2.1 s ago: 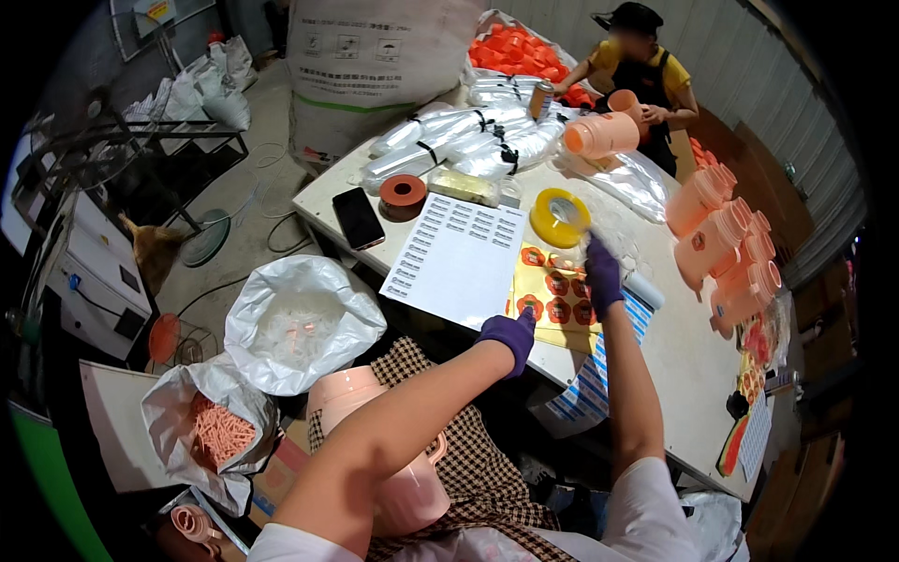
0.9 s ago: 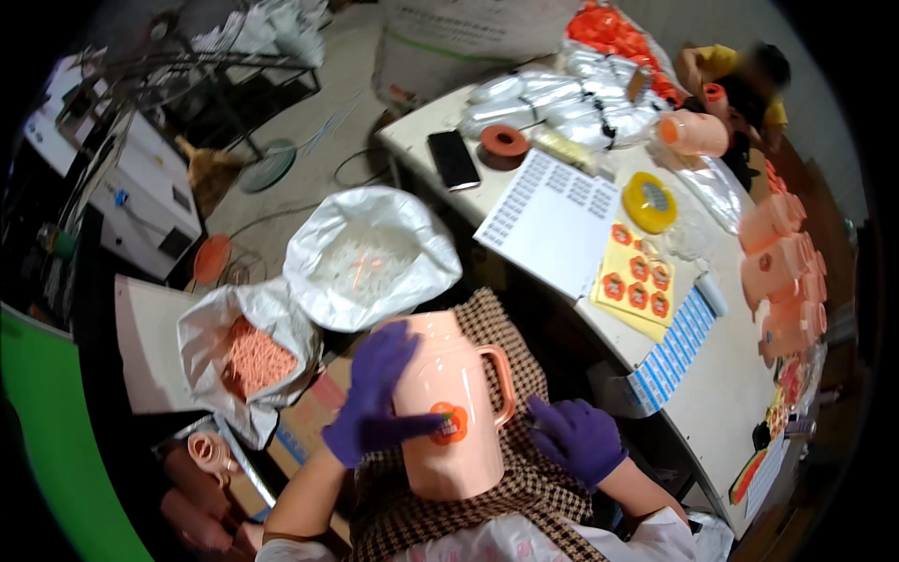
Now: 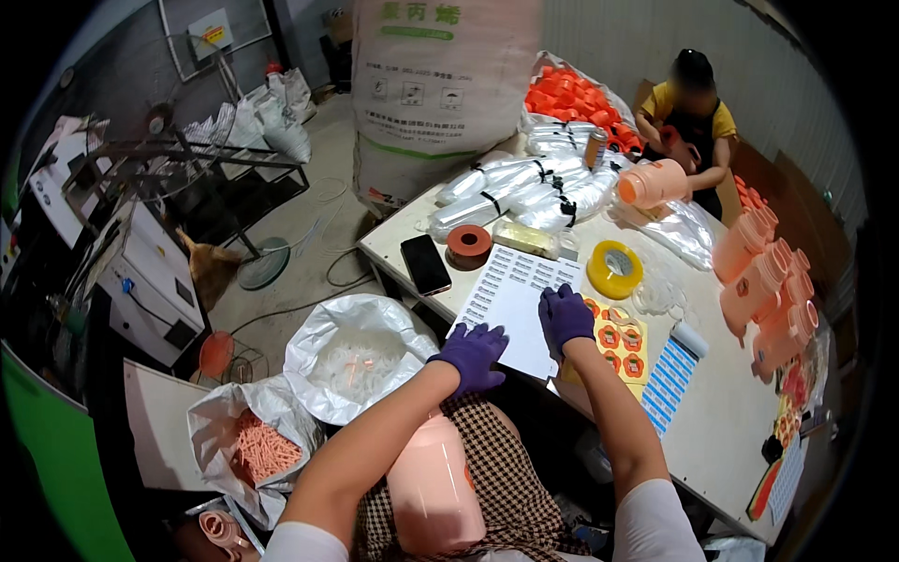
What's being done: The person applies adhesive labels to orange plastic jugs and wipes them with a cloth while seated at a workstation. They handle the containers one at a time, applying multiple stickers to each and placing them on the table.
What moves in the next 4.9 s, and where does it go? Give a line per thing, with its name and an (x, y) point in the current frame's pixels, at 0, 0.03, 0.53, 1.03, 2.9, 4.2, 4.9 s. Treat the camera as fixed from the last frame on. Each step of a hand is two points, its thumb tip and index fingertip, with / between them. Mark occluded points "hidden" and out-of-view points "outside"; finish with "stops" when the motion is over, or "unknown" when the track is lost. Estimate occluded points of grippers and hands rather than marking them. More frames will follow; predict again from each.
orange plastic jug: (222, 532) (222, 532) (222, 532) (222, 532) (222, 532) (352, 484) (333, 474)
small knife with wrapped handle: hidden hidden hidden (530, 346) hidden (621, 361) (621, 361)
left hand: (499, 377)/(502, 337) (500, 378)/(504, 338) (499, 378)/(508, 339) (461, 349)/(468, 323) (252, 543)/(251, 542) (386, 516)/(363, 469) (380, 497)/(347, 470)
right hand: (544, 302)/(547, 293) (544, 301)/(548, 291) (550, 293)/(557, 299) (525, 370)/(517, 358) (637, 299)/(625, 286) (378, 482)/(366, 461) (369, 502)/(363, 491)

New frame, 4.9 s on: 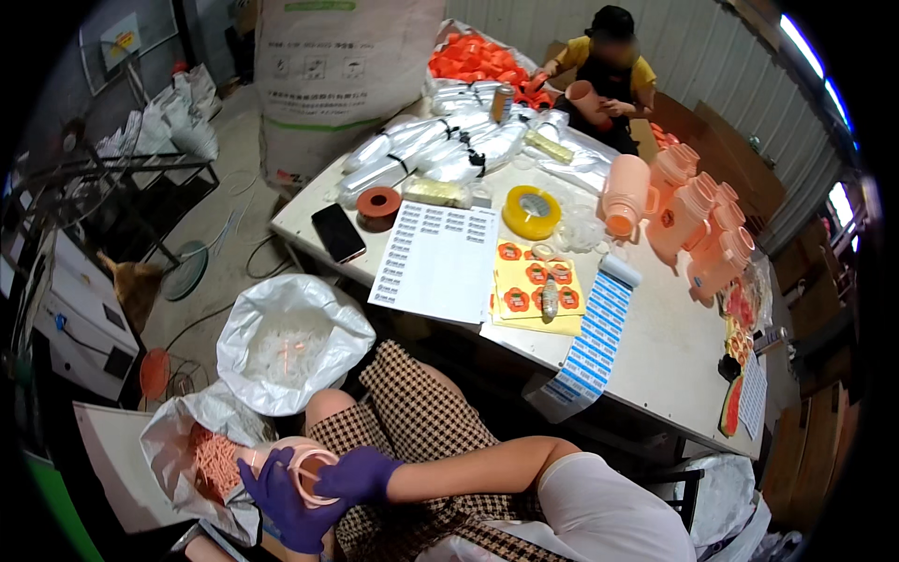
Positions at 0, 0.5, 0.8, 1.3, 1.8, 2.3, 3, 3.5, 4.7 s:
orange plastic jug: (288, 471) (152, 470) (228, 463) (293, 451) (299, 440) (294, 444) (312, 418) (366, 438) (370, 439)
translucent plastic ring: hidden hidden hidden (466, 426) (312, 460) hidden hidden hidden hidden
left hand: (336, 482)/(294, 460) (143, 479)/(101, 483) (238, 478)/(188, 452) (317, 463)/(273, 432) (337, 461)/(288, 421) (333, 455)/(292, 423) (364, 500)/(350, 479) (404, 519)/(439, 520) (391, 496)/(425, 499)
right hand: (328, 491)/(320, 481) (458, 333)/(453, 314) (578, 277)/(576, 267) (485, 443)/(481, 428) (342, 470)/(317, 457) (325, 473)/(304, 460) (495, 430)/(490, 407) (598, 393)/(607, 379) (366, 381)/(369, 340)

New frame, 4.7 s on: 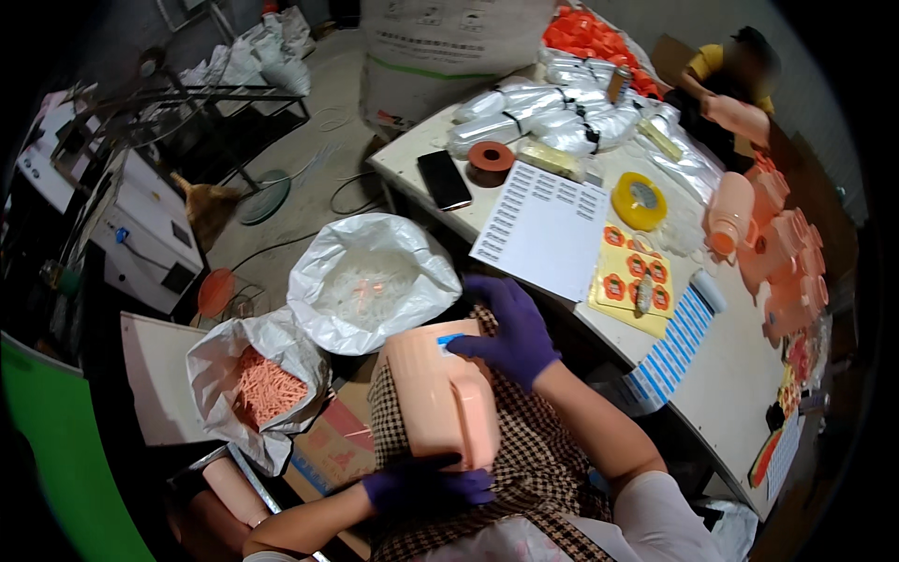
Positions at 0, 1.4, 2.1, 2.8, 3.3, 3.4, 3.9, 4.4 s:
orange plastic jug: (444, 396) (458, 423) (458, 423) (460, 416) (466, 420) (441, 419) (466, 420) (495, 403)
small knife with wrapped handle: (645, 294) (645, 293) hidden hidden (575, 438) (601, 403) hidden hidden
orange flower sticker: (614, 287) (634, 293) (579, 351) (478, 434) (487, 441) (487, 438) hidden hidden
left hand: (446, 458)/(479, 468) (612, 326)/(633, 297) (572, 292)/(590, 277) (469, 416)/(447, 357) (419, 342)/(427, 328) (436, 330)/(433, 335) (488, 326)/(468, 314) (529, 304)/(526, 285)
right hand: (459, 336)/(470, 295) (650, 303)/(651, 288) (656, 315)/(657, 295) (510, 458)/(490, 443) (570, 444)/(567, 412) (599, 413)/(603, 386) (553, 220)/(555, 215) (653, 195)/(645, 197)

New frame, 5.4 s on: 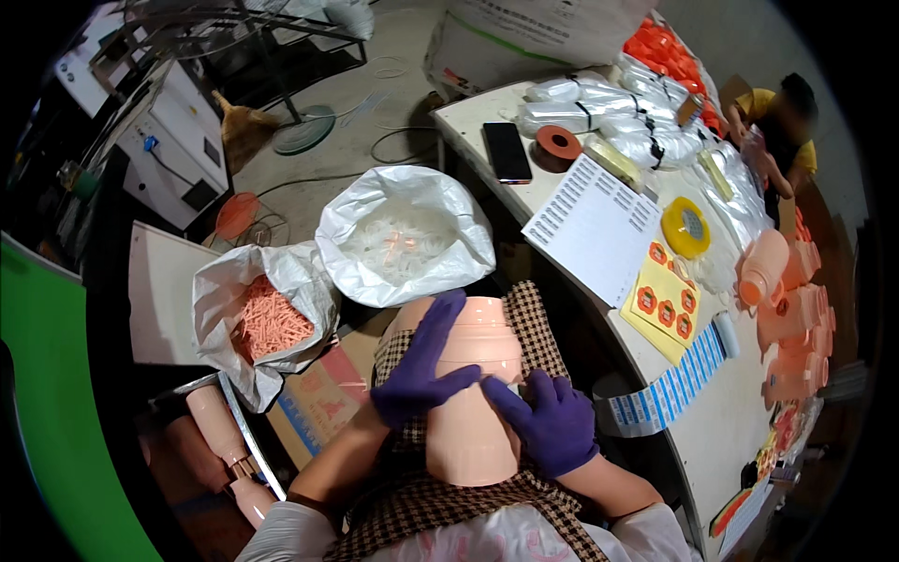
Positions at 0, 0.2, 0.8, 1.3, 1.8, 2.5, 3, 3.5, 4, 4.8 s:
orange plastic jug: (475, 393) (472, 391) (594, 378) (673, 273) (715, 188) stops
orange plastic jug: (253, 500) (253, 500) (253, 500) (271, 514) (250, 484) (366, 394) (358, 394) (260, 329) (359, 365) (331, 373)
small knife with wrapped handle: (525, 392) hidden hidden hidden (693, 369) stops
left hand: (468, 369)/(451, 299) (452, 371)/(424, 298) (468, 390)/(467, 340) (274, 520)/(281, 523) (279, 494)/(274, 492) (379, 439)/(314, 359) (414, 404)/(375, 368) (246, 335)/(174, 312) (365, 384)/(325, 337) (419, 396)/(384, 342)
right hand: (522, 404)/(497, 379) (599, 372)/(588, 337) (638, 327)/(636, 309) (617, 316)/(606, 292) (543, 318)/(534, 298) (415, 435)/(390, 334) (398, 430)/(397, 400) (459, 373)/(452, 342) (684, 253)/(687, 251) (398, 397)/(384, 383)

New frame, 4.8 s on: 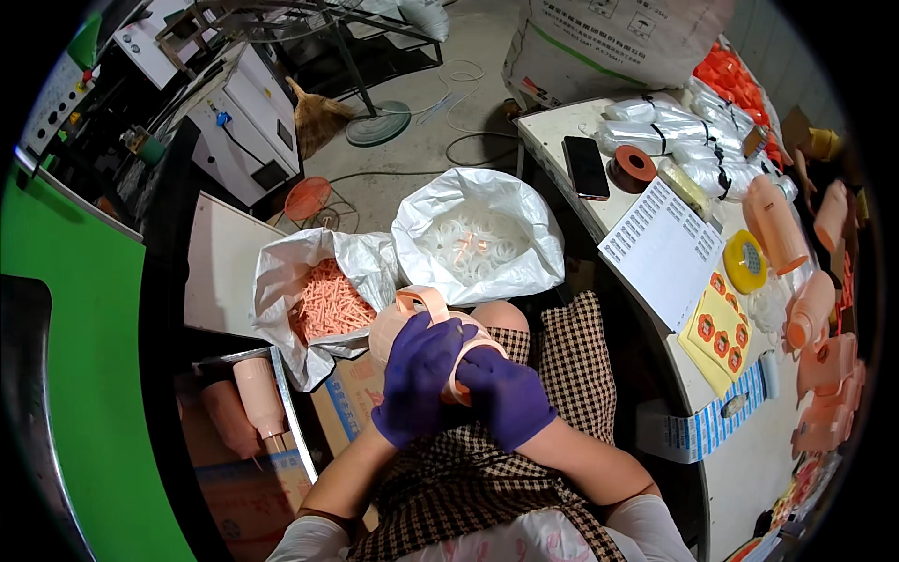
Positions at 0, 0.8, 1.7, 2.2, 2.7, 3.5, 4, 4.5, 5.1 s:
orange plastic jug: (433, 348) (535, 380) (521, 374) (522, 374) (522, 375) (514, 370) (505, 371) (519, 381) (521, 385)
small blue and white label: hidden hidden hidden hidden hidden hidden (657, 457) (565, 342) (564, 340)
strip of blue labels: (723, 416) (723, 416) (731, 417) (737, 419) (756, 423) (732, 419) stops
left hand: (484, 391)/(463, 333) (500, 481)/(527, 480) (486, 468)/(518, 479) (494, 471)/(522, 477) (491, 444)/(527, 461) (489, 432)/(525, 457) (484, 426)/(518, 448) (506, 446)/(530, 454) (506, 450)/(530, 460)
right hand: (464, 389)/(452, 374) (670, 474)/(707, 471) (694, 461)/(706, 456) (694, 468)/(705, 461) (673, 457)/(685, 455) (681, 462)/(690, 463) (660, 474)/(664, 471) (586, 343)/(587, 339) (577, 337)/(580, 331)

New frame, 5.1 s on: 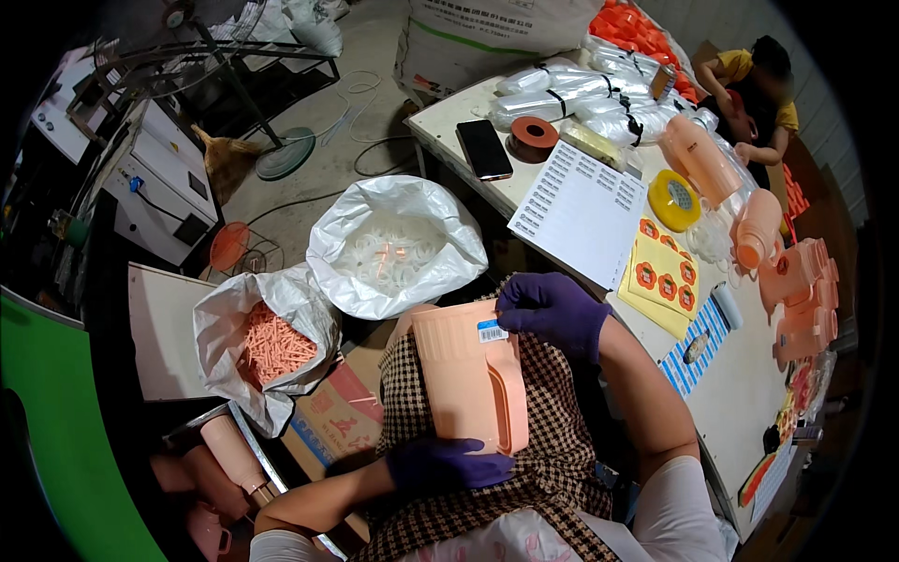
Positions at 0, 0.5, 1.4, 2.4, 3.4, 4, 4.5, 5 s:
orange plastic jug: (471, 381) (437, 360) (475, 390) (475, 390) (475, 390) (477, 396) stops
small knife with wrapped handle: (697, 347) (697, 347) (690, 261) (712, 274) hidden hidden (626, 396) (639, 223)
orange flower sticker: hidden hidden hidden (678, 280) (640, 327) (493, 412) (480, 410) hidden
small blue and white label: (492, 330) (520, 297) hidden hidden hidden hidden hidden hidden
left hand: (473, 448)/(500, 452) (361, 438)/(340, 390) (602, 359)/(626, 337) (641, 319)/(652, 302) (593, 245)/(617, 227) (449, 366)/(432, 310) (450, 321)/(438, 290) (534, 289)/(523, 256)
right hand: (504, 324)/(506, 317) (511, 284)/(495, 300) (683, 276)/(688, 267) (699, 290)/(707, 262) (649, 363)/(654, 339) (529, 433)/(501, 421) (615, 409)/(627, 365) (633, 231)/(634, 224)

